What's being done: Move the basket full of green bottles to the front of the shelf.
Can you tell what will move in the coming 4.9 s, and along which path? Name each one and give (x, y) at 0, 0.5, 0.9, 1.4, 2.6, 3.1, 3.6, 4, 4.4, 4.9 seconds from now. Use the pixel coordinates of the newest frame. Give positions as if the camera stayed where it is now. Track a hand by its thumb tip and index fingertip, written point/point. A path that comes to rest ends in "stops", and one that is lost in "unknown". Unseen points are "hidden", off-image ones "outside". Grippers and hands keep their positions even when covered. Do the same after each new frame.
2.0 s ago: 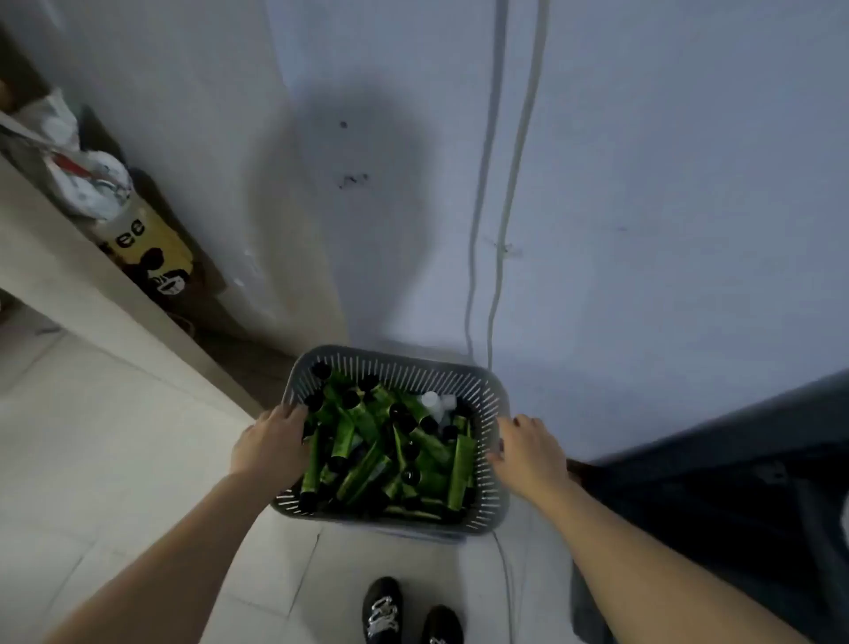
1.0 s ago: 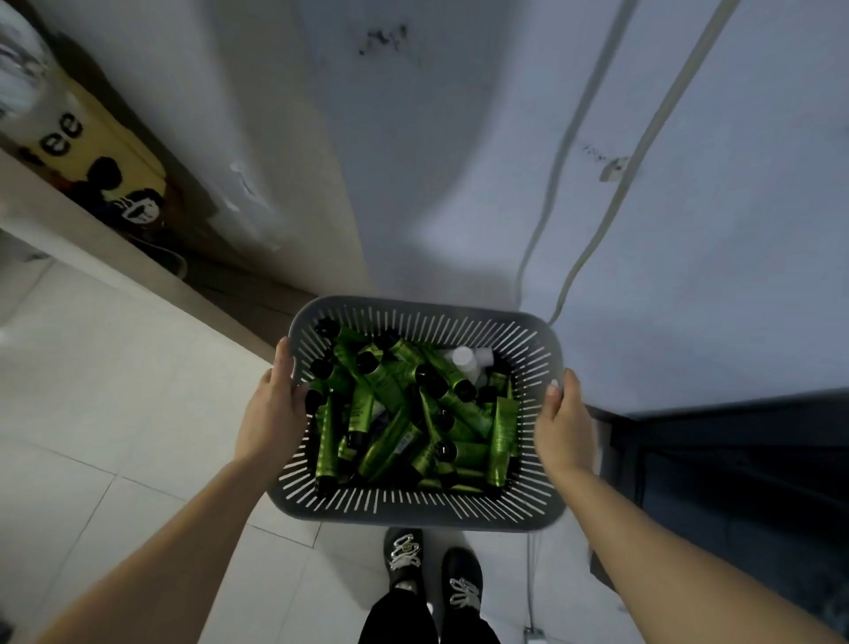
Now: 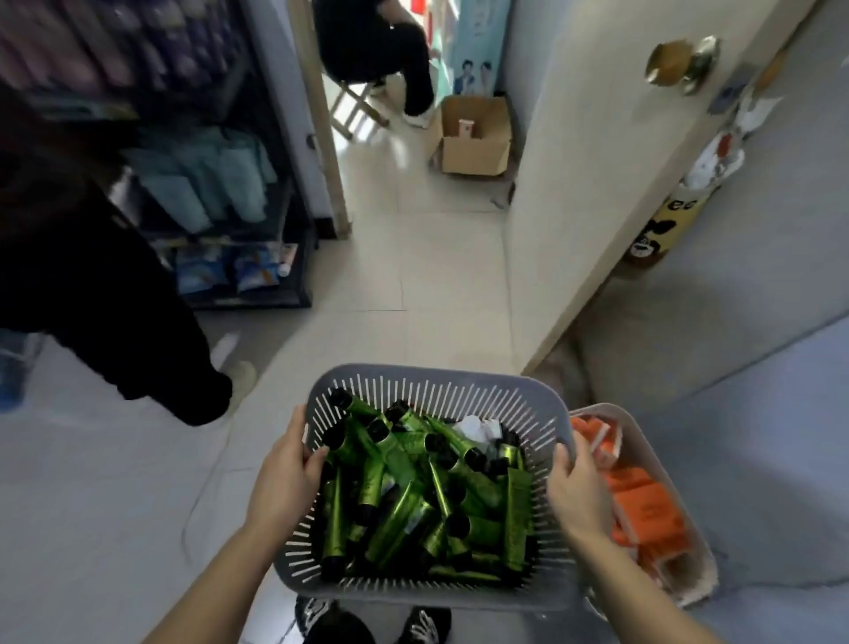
gray slotted plastic basket: (431, 487) (117, 610) outside outside hidden hidden hidden hidden hidden hidden
left hand: (326, 445)/(309, 398) outside outside outside unknown
right hand: (559, 447)/(562, 428) (255, 448)/(261, 436) outside outside unknown

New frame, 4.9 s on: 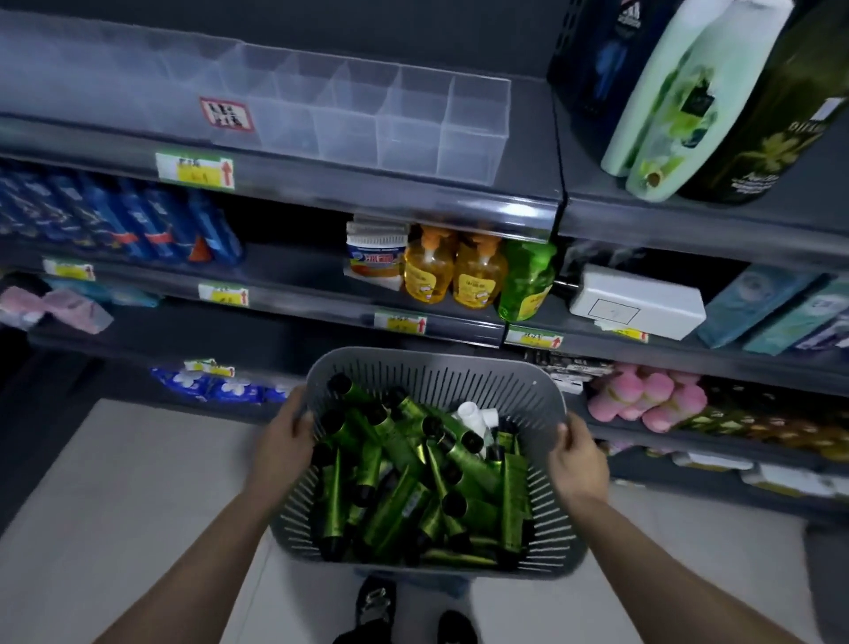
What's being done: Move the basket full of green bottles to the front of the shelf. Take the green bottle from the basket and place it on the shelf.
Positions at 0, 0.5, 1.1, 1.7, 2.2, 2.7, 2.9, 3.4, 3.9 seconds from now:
gray slotted plastic basket: (431, 463) (428, 432) stops
green tube with black cap: hidden hidden hidden hidden (379, 420) (325, 413) (304, 389) (261, 206) outside
green tube with black cap: hidden hidden hidden hidden (444, 414) (442, 366) (417, 356) (332, 232) (399, 37)
left hand: (309, 413)/(308, 382) (328, 383)/(327, 354) (435, 469)/(467, 444) (421, 443)/(430, 431) (337, 417)/(341, 410) (322, 460)/(337, 404) (308, 371)/(321, 378) (272, 173)/(278, 146) outside
right hand: (563, 425)/(566, 413) (554, 425)/(563, 419) (476, 503)/(467, 477) (463, 478)/(473, 460) (451, 432)/(458, 400) (454, 352)/(466, 353) (435, 313)/(468, 337) (378, 178)/(389, 168) outside

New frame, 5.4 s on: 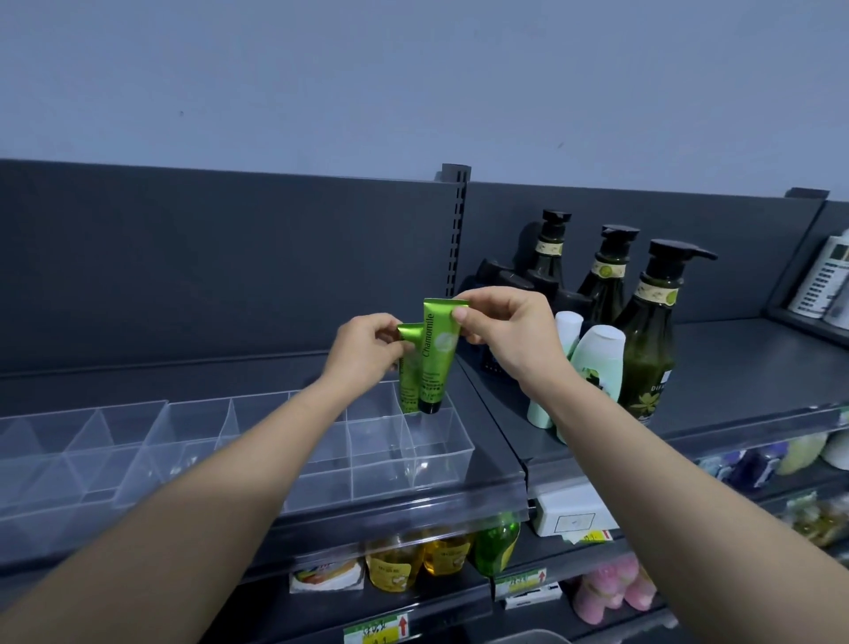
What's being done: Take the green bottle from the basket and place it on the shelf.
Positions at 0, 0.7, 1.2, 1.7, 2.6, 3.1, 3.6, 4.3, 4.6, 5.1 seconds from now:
green tube with black cap: (438, 353) (429, 374) (433, 380) (421, 393) stops
green tube with black cap: hidden hidden hidden hidden hidden hidden outside (361, 569) (324, 430) (332, 334)
green tube with black cap: hidden hidden hidden hidden hidden hidden outside (422, 615) (406, 497) (373, 381)
left hand: (407, 346)/(409, 341) (402, 339)/(408, 339) (404, 338)/(408, 332) (461, 397)/(462, 366) outside outside outside (368, 541)/(375, 494) (323, 386)/(323, 372) (341, 300)/(330, 277)
right hand: (457, 312)/(453, 306) (442, 336)/(438, 330) (446, 345)/(445, 330) (522, 424)/(524, 400) outside outside outside (428, 567)/(444, 578) (408, 446)/(413, 434) (391, 340)/(392, 336)

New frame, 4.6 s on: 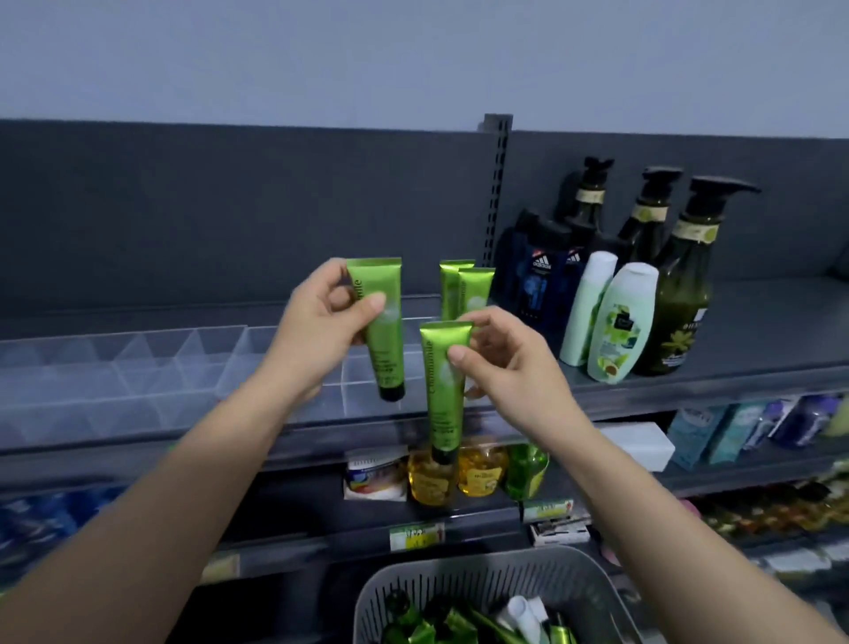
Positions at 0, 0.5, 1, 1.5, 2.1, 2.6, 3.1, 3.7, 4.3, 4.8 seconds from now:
green tube with black cap: (381, 327) (382, 258) (405, 295) stops
green tube with black cap: (446, 390) (413, 295) (425, 287) (415, 274) (409, 307) (412, 308) stops
left hand: (379, 297)/(379, 282) (391, 234)/(382, 211) (409, 272)/(406, 264) (403, 262)/(409, 267) (401, 259)/(403, 269) (402, 260)/(403, 270) (414, 235)/(417, 229) (565, 374)/(573, 359) (533, 611)/(545, 596) outside
right hand: (449, 348)/(453, 336) (435, 263)/(436, 257) (450, 259)/(449, 247) (438, 246)/(437, 235) (424, 281)/(422, 271) (433, 278)/(429, 263) (454, 282)/(453, 260) (584, 443)/(605, 410) outside outside

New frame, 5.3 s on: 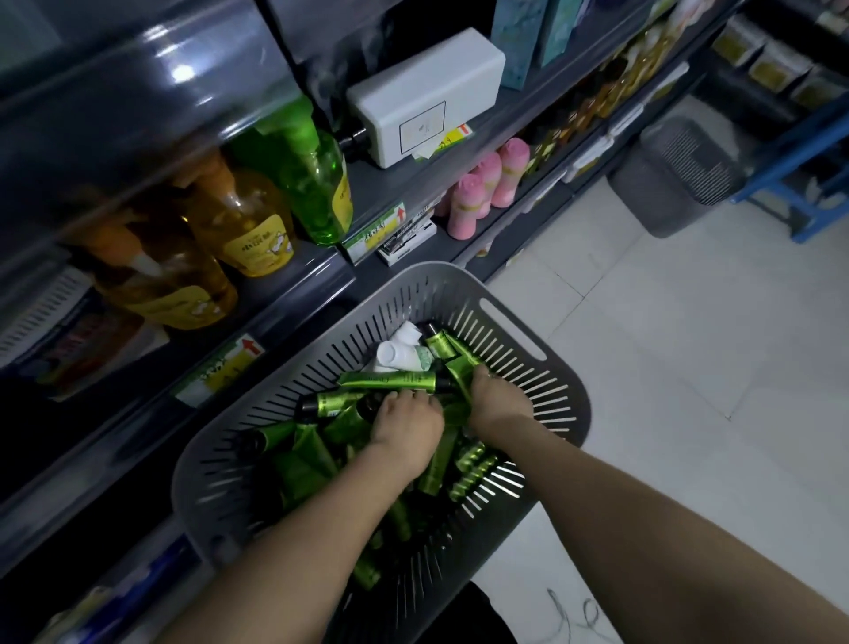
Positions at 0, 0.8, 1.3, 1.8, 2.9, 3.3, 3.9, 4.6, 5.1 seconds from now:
green tube with black cap: hidden (336, 420) outside hidden hidden hidden hidden hidden hidden
green tube with black cap: hidden (419, 369) (138, 448) hidden hidden hidden hidden hidden hidden
left hand: (411, 429)/(421, 402) (292, 505)/(314, 447) outside unknown
right hand: (478, 417)/(480, 380) (390, 329)/(385, 326) outside/(59, 351) unknown

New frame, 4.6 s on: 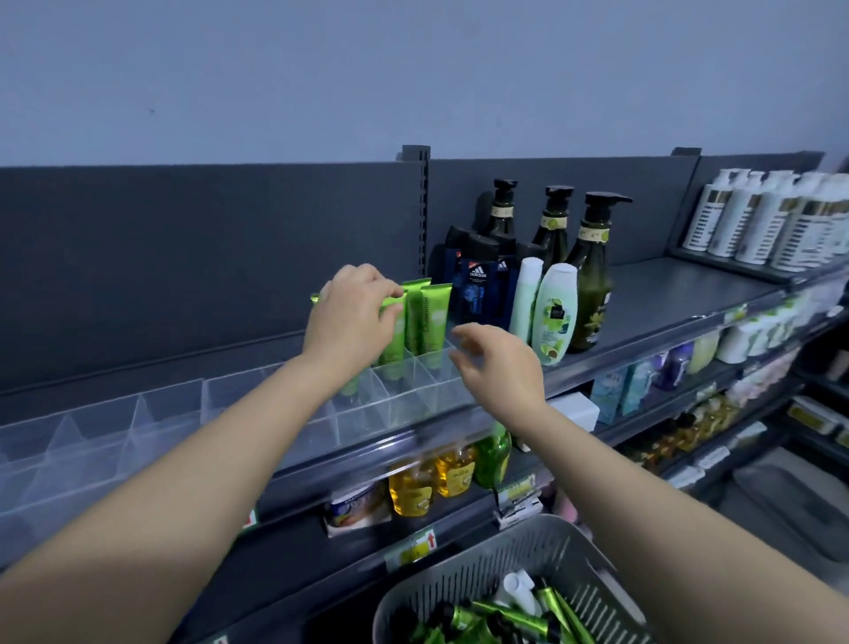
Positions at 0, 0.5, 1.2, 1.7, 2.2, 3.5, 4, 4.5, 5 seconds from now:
green tube with black cap: hidden hidden hidden (481, 640) (493, 608) (409, 489) (280, 338) (276, 328) (278, 349)
green tube with black cap: hidden outside outside outside outside (478, 538) (345, 423) (296, 375) (285, 319)
left hand: (399, 296)/(400, 289) (513, 491)/(512, 471) outside outside outside/(496, 590) (399, 439)/(401, 433) (260, 282)/(262, 269) (263, 289)/(265, 284) (269, 316)/(268, 312)
right hand: (453, 349)/(451, 328) (571, 511)/(570, 481) outside outside outside (473, 475)/(474, 473) (361, 357)/(368, 353) (321, 310)/(322, 310) (318, 266)/(314, 266)

